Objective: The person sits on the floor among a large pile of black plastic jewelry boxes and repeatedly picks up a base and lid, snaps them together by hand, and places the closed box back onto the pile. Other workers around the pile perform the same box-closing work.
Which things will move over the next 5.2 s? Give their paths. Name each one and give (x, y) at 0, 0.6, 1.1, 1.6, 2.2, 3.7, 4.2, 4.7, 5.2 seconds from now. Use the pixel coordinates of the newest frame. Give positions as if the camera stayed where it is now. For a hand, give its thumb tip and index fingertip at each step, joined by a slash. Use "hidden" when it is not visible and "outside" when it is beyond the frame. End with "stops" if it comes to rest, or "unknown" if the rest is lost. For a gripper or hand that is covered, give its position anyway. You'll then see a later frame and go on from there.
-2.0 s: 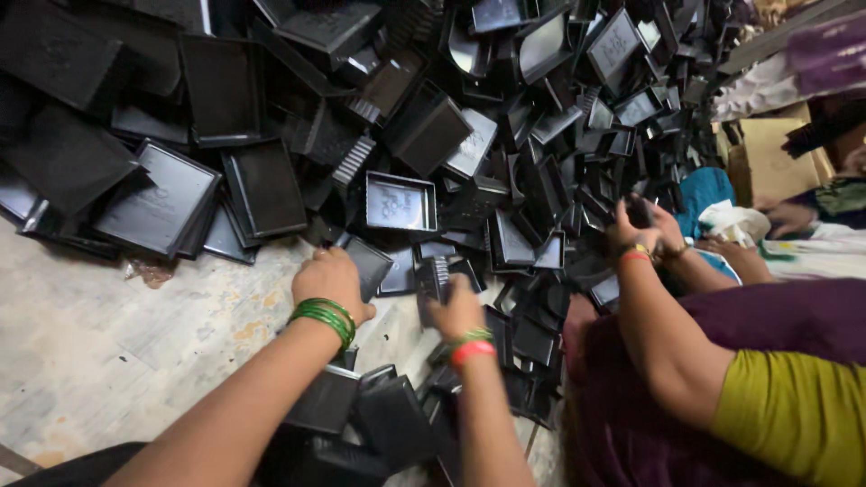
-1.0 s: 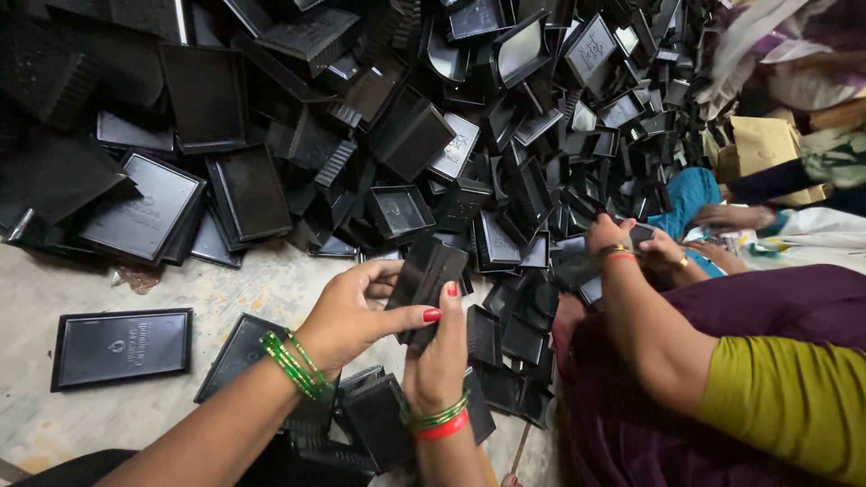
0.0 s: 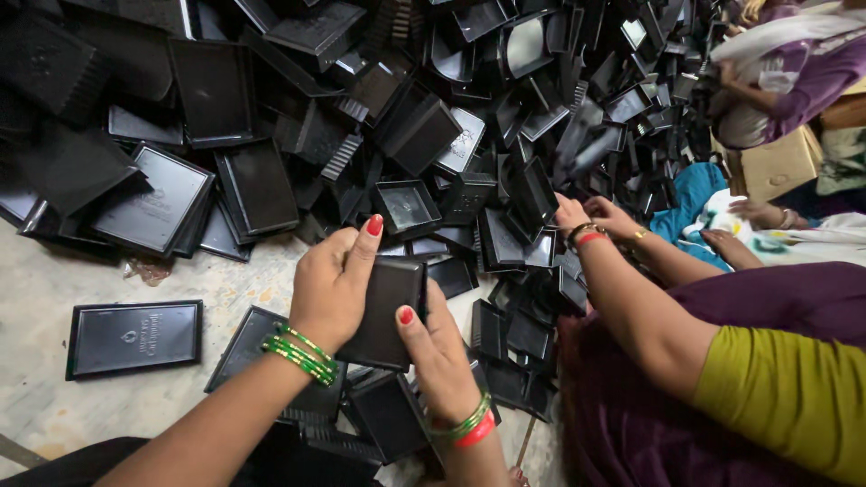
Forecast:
black ribbed box base: (390, 314) (425, 283) (451, 291) (456, 293) (452, 298) (387, 405) (356, 399) stops
black box lid: (384, 311) (406, 272) (425, 277) (431, 282) (425, 293) (387, 398) (356, 391) stops
closed black jewelry boxes: (312, 415) (312, 415) (312, 415) (312, 415) (312, 415) (312, 415) (321, 458) (322, 460) (308, 449)
left hand: (374, 227)/(356, 270) (431, 285)/(385, 238) (438, 315)/(424, 243) (432, 305)/(430, 245) (424, 308)/(425, 252) (301, 340)/(238, 293) (304, 463)/(289, 399) outside/(279, 410) (272, 480)/(284, 399)
right hand: (403, 310)/(396, 278) (447, 289)/(429, 262) (461, 285)/(463, 239) (479, 283)/(467, 238) (469, 283)/(473, 234) (400, 395)/(407, 361) (356, 392)/(386, 325) (352, 415)/(351, 373) (354, 416)/(329, 377)

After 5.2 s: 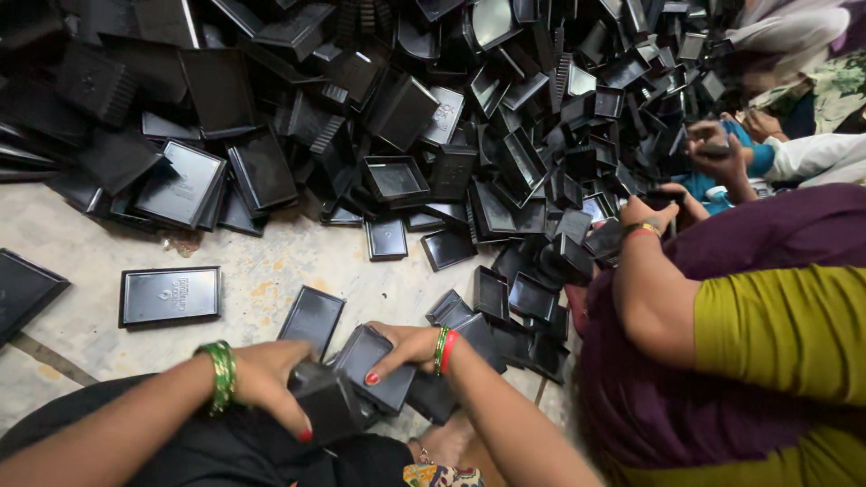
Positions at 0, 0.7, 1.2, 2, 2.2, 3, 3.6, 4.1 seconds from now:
black ribbed box base: (372, 372) (410, 347) hidden hidden hidden hidden hidden hidden
black box lid: (375, 365) (410, 340) hidden hidden hidden hidden hidden hidden
closed black box with logo: (171, 296) (171, 296) (171, 296) (171, 296) (216, 308) (317, 334) (374, 376) (370, 380)
closed black box with logo: (310, 321) (310, 321) (310, 321) (310, 321) (310, 321) (310, 321) (372, 353) (383, 393)
closed black jewelry boxes: (327, 402) (331, 348) hidden hidden hidden hidden hidden hidden
closed black jewelry box: (476, 342) (476, 342) (476, 342) (465, 338) (443, 324) (418, 329) (469, 359) (450, 363)
closed black jewelry box: (430, 396) (430, 396) (430, 396) (430, 396) (430, 396) (430, 396) (430, 396) (407, 416)
left hand: (299, 429)/(310, 368) (340, 344)/(336, 344) (103, 307)/(100, 284) (202, 298)/(160, 244) (209, 325)/(182, 253) (327, 321)/(266, 289) (359, 361)/(352, 356) (386, 385)/(362, 373)
right hand: (372, 381)/(352, 350) (406, 339)/(393, 319) outside/(30, 421) (459, 345)/(477, 299) (429, 343)/(457, 288) (405, 356)/(439, 303) (458, 375)/(456, 337) (434, 369)/(419, 343)

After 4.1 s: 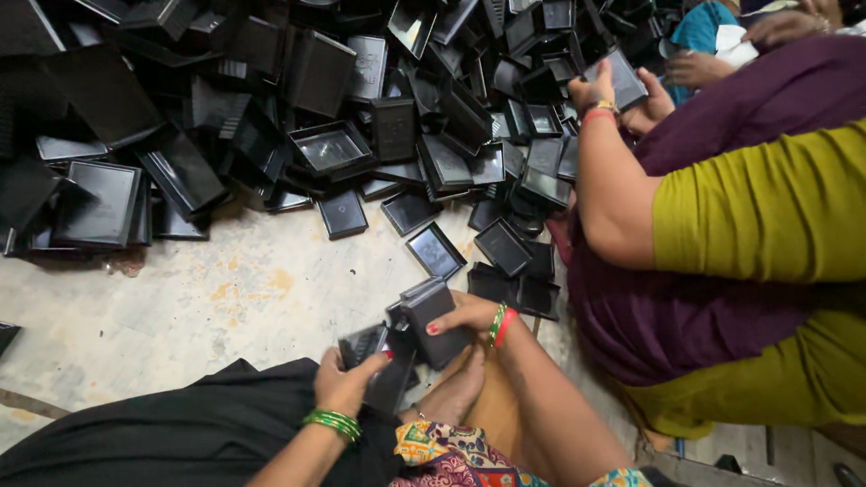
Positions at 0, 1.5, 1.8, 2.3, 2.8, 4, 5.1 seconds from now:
small black box lid: (342, 214) (342, 214) (338, 209) (337, 276) (309, 262) (349, 303) (320, 325)
black ribbed box base: hidden hidden hidden (293, 200) (287, 271) (346, 310) (324, 331)
small black jewelry box: hidden hidden hidden hidden hidden (353, 235) (328, 234)
left hand: (385, 355)/(362, 349) outside (337, 165)/(271, 101) (300, 237)/(247, 172) (285, 245)/(291, 228) (358, 302)/(346, 305) (330, 249)/(317, 205)
right hand: (427, 331)/(411, 309) (196, 250)/(210, 220) (305, 216)/(342, 194) (346, 309)/(362, 258) (322, 289)/(319, 253) (365, 280)/(372, 293) (344, 239)/(351, 233)

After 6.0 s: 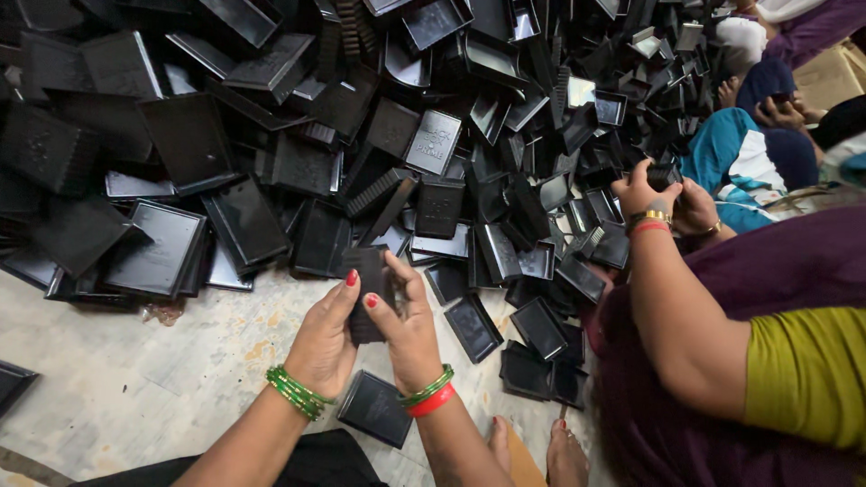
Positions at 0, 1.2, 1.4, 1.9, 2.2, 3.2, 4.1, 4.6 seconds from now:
small black jewelry box: (367, 292) (380, 314) (389, 322) (371, 396) (362, 410) (362, 410) (362, 410) hidden
large black jewelry box: hidden hidden hidden hidden (173, 229) (357, 274) (392, 335) (376, 403)
shiny black box lid: hidden hidden hidden hidden hidden (244, 364) (244, 364) (282, 351)
left hand: (349, 279)/(378, 274) (373, 308)/(380, 284) (385, 319)/(386, 312) (351, 357)/(326, 353) (213, 256)/(131, 219) (374, 299)/(338, 246) (397, 316)/(364, 316) (272, 343)/(269, 310)
right hand: (369, 302)/(387, 256) (375, 329)/(392, 284) (400, 322)/(407, 291) (387, 350)/(394, 360) (303, 266)/(329, 249) (401, 263)/(390, 226) (411, 317)/(404, 316) (376, 296)/(394, 264)

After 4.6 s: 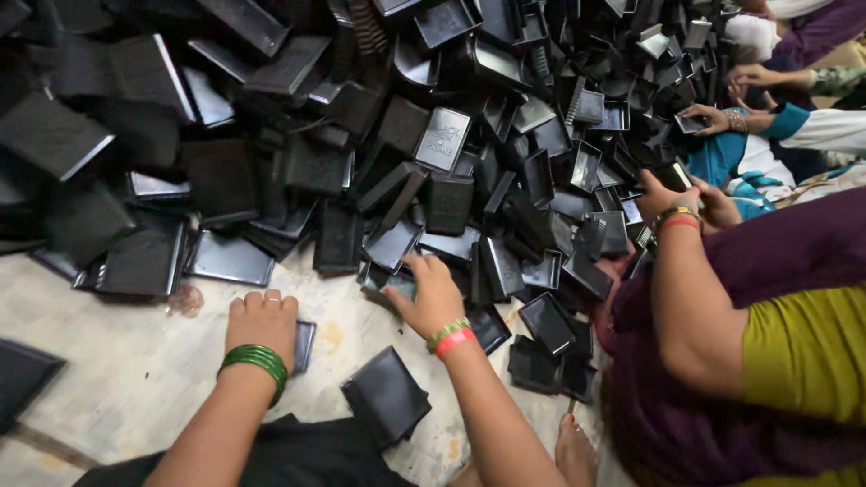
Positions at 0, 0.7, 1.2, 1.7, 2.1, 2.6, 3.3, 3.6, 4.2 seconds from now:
shiny black box lid: (295, 345) (279, 329) (261, 312) (261, 312) (261, 312) (261, 312) (261, 312) (261, 312) (289, 303)
black ribbed box base: (390, 283) (421, 294) (374, 316) (357, 284) (333, 245) (374, 257) (381, 265) (381, 267) (388, 394)
black box lid: hidden hidden hidden (399, 273) (389, 267) (390, 279) (391, 269) (392, 269) (391, 389)
left hand: (285, 338)/(282, 306) (317, 261)/(299, 261) (361, 343)/(351, 312) (348, 297)/(331, 278) (341, 249)/(348, 233) (370, 261)/(384, 247) (368, 272)/(381, 257) (378, 275)/(392, 271) (313, 352)/(280, 313)
right hand: (386, 292)/(403, 261) (434, 311)/(441, 294) (413, 360)/(436, 325) (400, 308)/(410, 274) (430, 254)/(426, 236) (398, 272)/(407, 231) (394, 276)/(406, 229) (395, 265)/(404, 227) (407, 351)/(416, 344)

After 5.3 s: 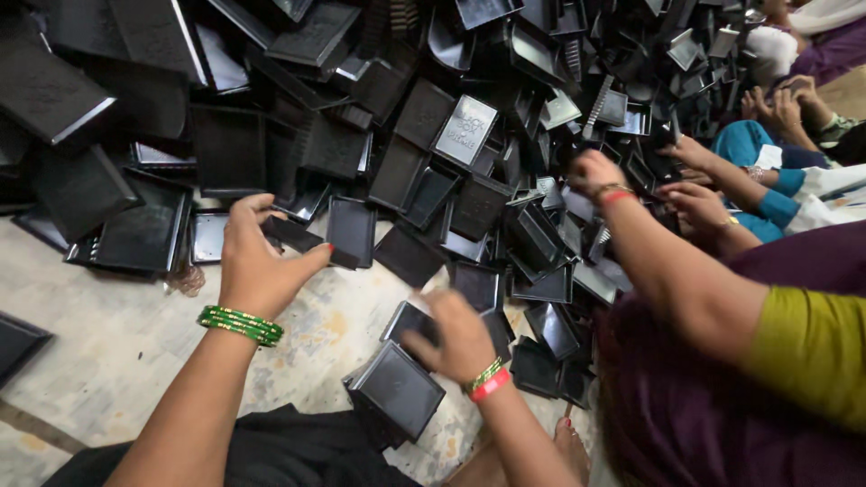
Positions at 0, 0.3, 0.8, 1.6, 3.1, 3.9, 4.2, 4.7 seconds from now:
small black jewelry box: (294, 234) (357, 257) (383, 266) (353, 279) (404, 408) stops
black embossed box base: hidden hidden hidden hidden (196, 177) (342, 243) (338, 245) (418, 265)
small black box lid: (405, 264) (405, 264) (405, 264) (405, 264) (412, 291) (370, 240) (356, 247) (423, 257)
left hand: (328, 252)/(268, 196) (367, 273)/(323, 210) (369, 260)/(359, 213) (324, 222)/(339, 248) (128, 138)/(139, 136) (304, 194)/(347, 202) (297, 199)/(357, 220) (419, 260)/(412, 260)
right hand: (412, 339)/(418, 289) (428, 306)/(444, 250) (383, 287)/(396, 232) (351, 296)/(364, 258) (400, 315)/(423, 262) (362, 236)/(370, 184) (344, 257)/(369, 193) (451, 235)/(438, 254)

